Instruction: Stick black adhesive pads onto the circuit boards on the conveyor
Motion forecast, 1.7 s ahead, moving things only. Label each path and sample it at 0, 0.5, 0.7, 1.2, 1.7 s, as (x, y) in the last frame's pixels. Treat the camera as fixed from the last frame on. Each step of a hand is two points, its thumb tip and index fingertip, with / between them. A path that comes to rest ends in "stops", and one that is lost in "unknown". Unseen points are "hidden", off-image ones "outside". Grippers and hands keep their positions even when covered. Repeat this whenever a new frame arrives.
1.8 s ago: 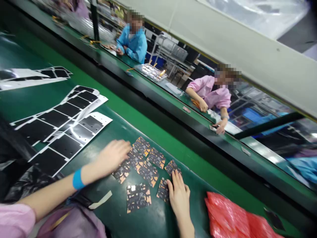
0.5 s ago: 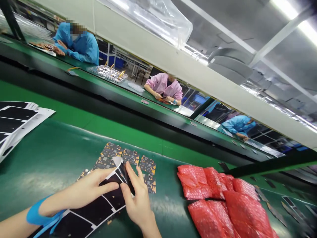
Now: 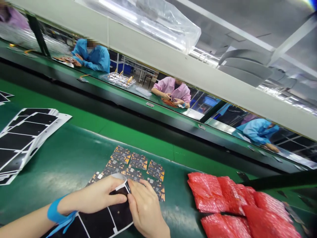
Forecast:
white backing sheet with black pads: (102, 219) (98, 227) (99, 227) (103, 221) (110, 208)
left hand: (128, 196)/(119, 199) (121, 211)/(114, 208) (124, 208)/(116, 206) (128, 196)/(116, 197) (124, 191)/(128, 181)
right hand: (131, 196)/(125, 182) (132, 203)/(121, 196) (135, 200)/(121, 193) (132, 197)/(127, 191) (145, 172)/(140, 179)

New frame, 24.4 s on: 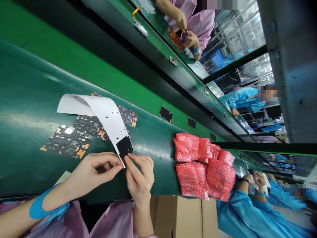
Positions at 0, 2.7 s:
black adhesive pad: (124, 147) (132, 157)
left hand: (120, 167)/(120, 171) (81, 159)/(92, 173)
right hand: (132, 164)/(124, 157) (144, 168)/(131, 164)

